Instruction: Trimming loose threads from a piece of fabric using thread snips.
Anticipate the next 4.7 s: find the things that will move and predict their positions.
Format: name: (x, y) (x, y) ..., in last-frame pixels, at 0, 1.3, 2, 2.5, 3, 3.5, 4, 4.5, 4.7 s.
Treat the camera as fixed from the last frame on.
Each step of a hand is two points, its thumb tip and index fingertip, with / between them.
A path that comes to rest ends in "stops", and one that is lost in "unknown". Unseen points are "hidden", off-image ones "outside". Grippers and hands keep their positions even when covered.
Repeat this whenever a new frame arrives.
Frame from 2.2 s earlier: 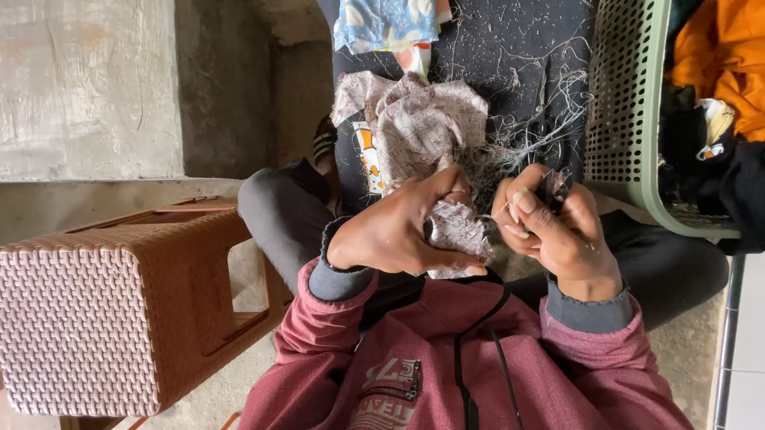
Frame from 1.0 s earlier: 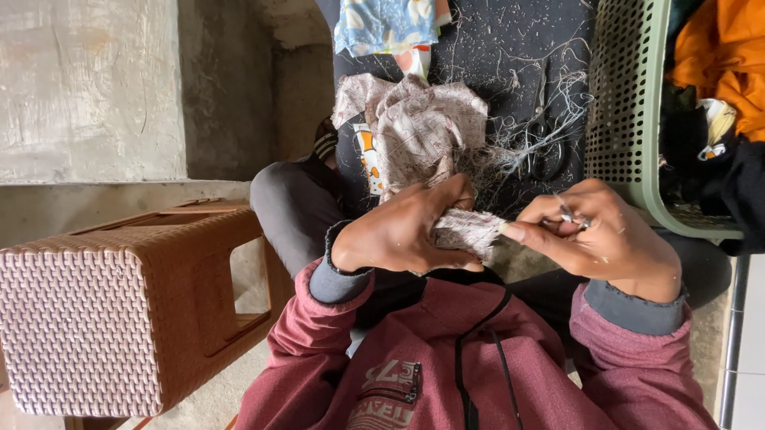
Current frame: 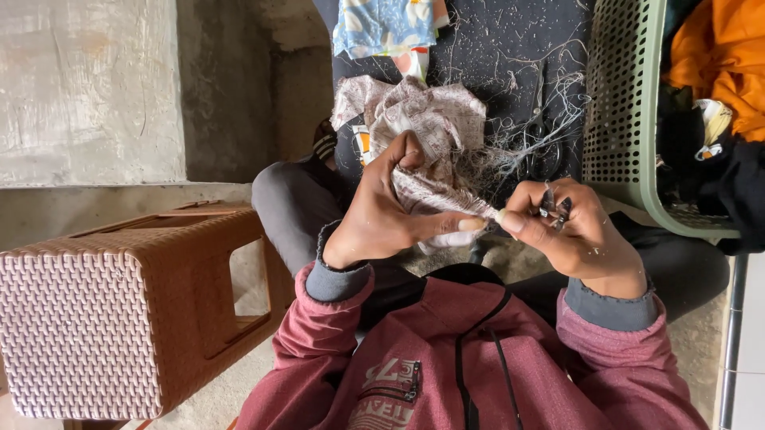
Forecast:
pale brown patterned fabric piece: (438, 197) (437, 212) (427, 204) (420, 193) (428, 196) (442, 211) (428, 194) (433, 208) (434, 213)
black thread snips: (553, 210) (626, 181) (616, 167) (610, 160) (513, 196) (552, 193) (527, 184) (517, 216) (532, 229)
left hand: (474, 222)/(425, 174) (463, 246)/(436, 206) (438, 238)/(409, 198) (442, 224)/(408, 132) (456, 212)/(417, 181) (447, 196)/(407, 190) (447, 176)/(398, 174) (454, 208)/(399, 204) (459, 226)/(406, 211)
right hand: (503, 218)/(520, 238) (556, 179)/(575, 207) (733, 113)/(738, 137) (571, 147)/(587, 133) (463, 236)/(458, 195) (490, 212)/(489, 208) (517, 200)/(505, 181) (474, 234)/(485, 227) (490, 242)/(501, 236)

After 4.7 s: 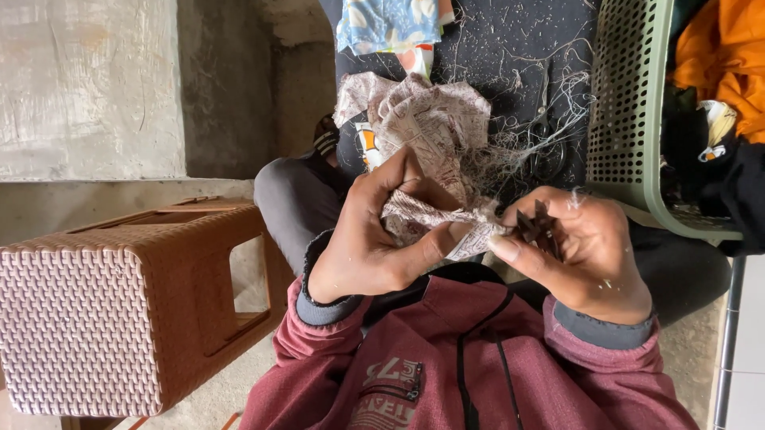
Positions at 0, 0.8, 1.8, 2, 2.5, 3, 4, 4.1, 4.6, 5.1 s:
pale brown patterned fabric piece: (440, 213) (451, 221) (463, 230) (464, 235) (479, 228) (468, 230) stops
black thread snips: (538, 229) (576, 265) (567, 262) (574, 258) (582, 244) (592, 240) (586, 235) (587, 233) (574, 240) (584, 240)
left hand: (466, 226)/(413, 211) (486, 260)/(402, 214) (483, 258)/(451, 215) (479, 255)/(490, 220) (476, 233)/(470, 237) (492, 258)/(473, 233) (490, 238)/(475, 247) (491, 242)/(476, 245) (493, 245)/(486, 245) (493, 247)/(483, 240)
right hand: (495, 243)/(506, 237) (515, 253)/(529, 248) (515, 266)/(540, 256) (523, 258)/(545, 250) (526, 242)/(532, 240) (539, 235)/(543, 246) (540, 246)/(541, 243) (543, 242)/(550, 240) (521, 250)/(516, 216) (521, 239)/(524, 244)

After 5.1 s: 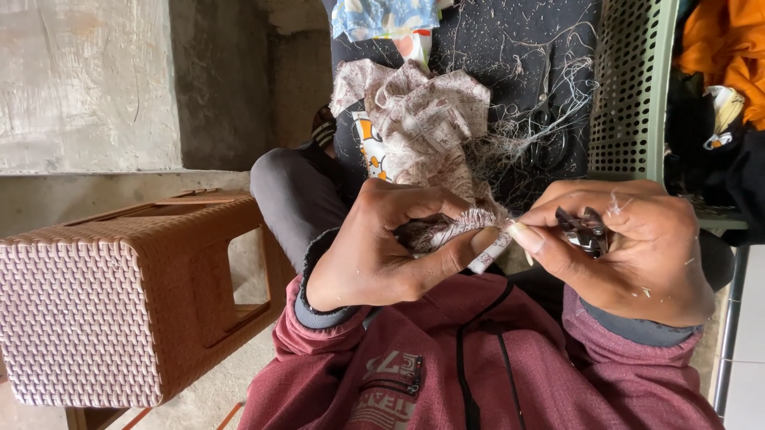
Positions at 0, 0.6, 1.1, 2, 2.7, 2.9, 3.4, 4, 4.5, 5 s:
pale brown patterned fabric piece: (466, 220) (464, 219) (465, 222) (462, 220) (449, 194) (443, 190) (447, 193) (452, 197) stops
black thread snips: (583, 232) (564, 242) (552, 239) (577, 229) (570, 205) (558, 206) (555, 209) (594, 189) (552, 211) (546, 207)
left hand: (489, 240)/(479, 233) (480, 236)/(480, 230) (479, 235)/(496, 224) (481, 235)/(496, 221) (479, 212)/(441, 193) (475, 205)/(423, 187) (490, 212)/(435, 189) (488, 220)/(425, 186) (487, 228)/(450, 192) (488, 236)/(469, 187)
right hand: (518, 232)/(521, 237) (535, 255)/(533, 160) (522, 253)/(504, 168) (520, 239)/(514, 181) (516, 187)/(517, 188) (505, 195)/(506, 195) (513, 196)/(519, 201) (557, 167)/(553, 181) (485, 217)/(489, 215) (498, 217)/(495, 223)

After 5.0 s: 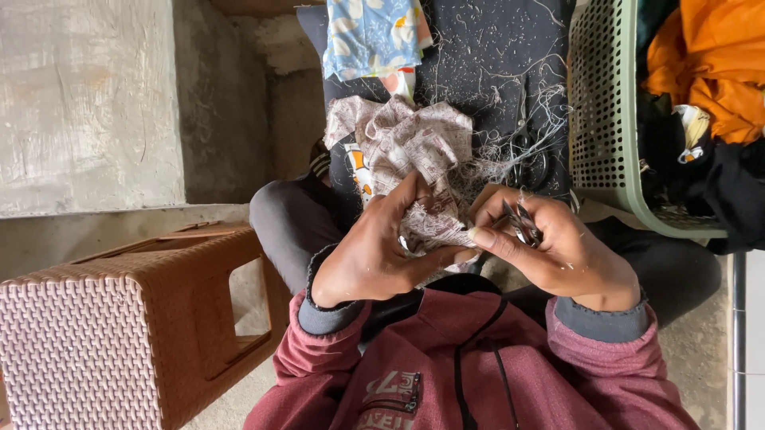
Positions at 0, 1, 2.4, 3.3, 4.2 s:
pale brown patterned fabric piece: (435, 220) (436, 215) (456, 220) (446, 203) (452, 232)
black thread snips: (522, 225) (593, 178) (555, 201) (553, 195) (539, 213)
left hand: (468, 253)/(447, 210) (467, 242)/(413, 205) (441, 243)/(441, 225) (391, 181)/(399, 190) (454, 188)/(460, 197)
right hand: (479, 235)/(478, 242) (523, 164)/(537, 133) (501, 199)/(497, 203) (501, 190)/(498, 184) (466, 216)/(476, 173)

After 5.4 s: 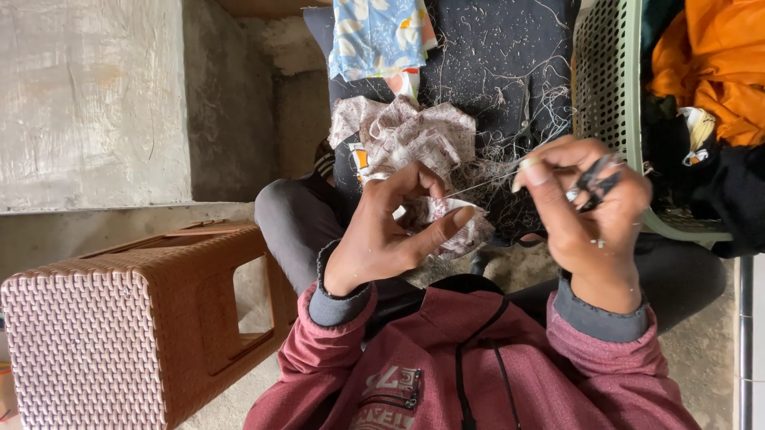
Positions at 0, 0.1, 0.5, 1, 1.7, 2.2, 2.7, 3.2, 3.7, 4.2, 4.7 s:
pale brown patterned fabric piece: (449, 217) (451, 223) (435, 209) (425, 193) (387, 154) (399, 163) (419, 173) (429, 181) (453, 192) (470, 200) (463, 197)
black thread snips: (593, 184) (632, 174) (639, 154) (505, 199) (484, 214) (550, 213) (571, 204) (570, 201) (570, 203) (603, 201) (622, 188)
left hand: (467, 214)/(437, 208) (460, 212)/(433, 208) (428, 180)/(402, 179) (408, 151)/(406, 155) (319, 46)/(319, 56) (291, 79)/(298, 91) (311, 110)/(323, 113) (336, 113)/(340, 108) (498, 212)/(503, 183) (447, 172)/(414, 178) (448, 187)/(436, 167)
right hand: (526, 165)/(526, 168) (566, 147)/(556, 163) (566, 137)/(594, 105) (454, 226)/(461, 223) (443, 242)/(480, 243) (496, 224)/(496, 213) (512, 187)/(509, 188) (520, 173)/(518, 175) (516, 182)/(512, 189) (553, 182)/(544, 179) (581, 163)/(579, 178)

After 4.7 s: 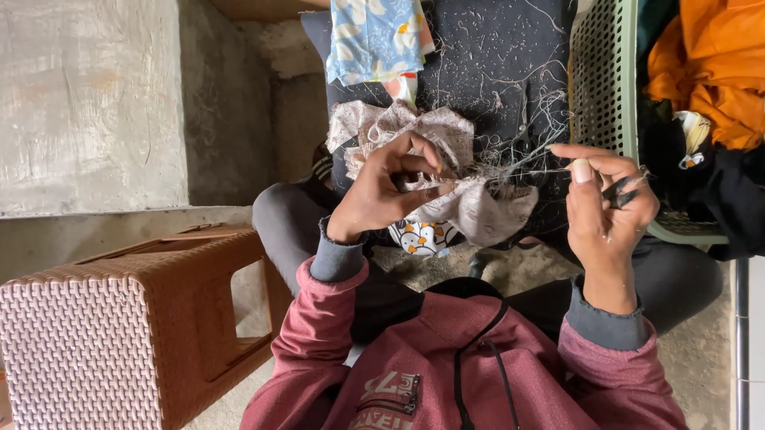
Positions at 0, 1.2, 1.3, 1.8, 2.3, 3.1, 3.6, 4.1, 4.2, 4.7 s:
pale brown patterned fabric piece: (464, 201) (445, 202) (448, 205) (443, 200) (431, 194) (420, 191) (393, 193) (388, 191) (388, 192) (381, 198)
black thread snips: (622, 191) (567, 213) (553, 217) (596, 201) (600, 203) (602, 193) (590, 181) (586, 200) (586, 200) hidden
left hand: (449, 190)/(436, 171) (415, 196)/(413, 189) (413, 188)/(400, 194) (407, 187)/(386, 170) (379, 162)/(376, 155) (367, 153)/(365, 152) (294, 141)/(294, 143) (292, 140)/(291, 145) (289, 140)/(289, 146) (288, 156)/(288, 162)
right hand: (581, 166)/(579, 181) (521, 225)/(514, 200) (514, 237)/(501, 227) (532, 201)/(529, 197) (537, 200)/(541, 205) (556, 179)/(562, 195) (565, 180)/(571, 198) (565, 194)/(601, 234) (570, 200)/(589, 208) (454, 198)/(444, 155)

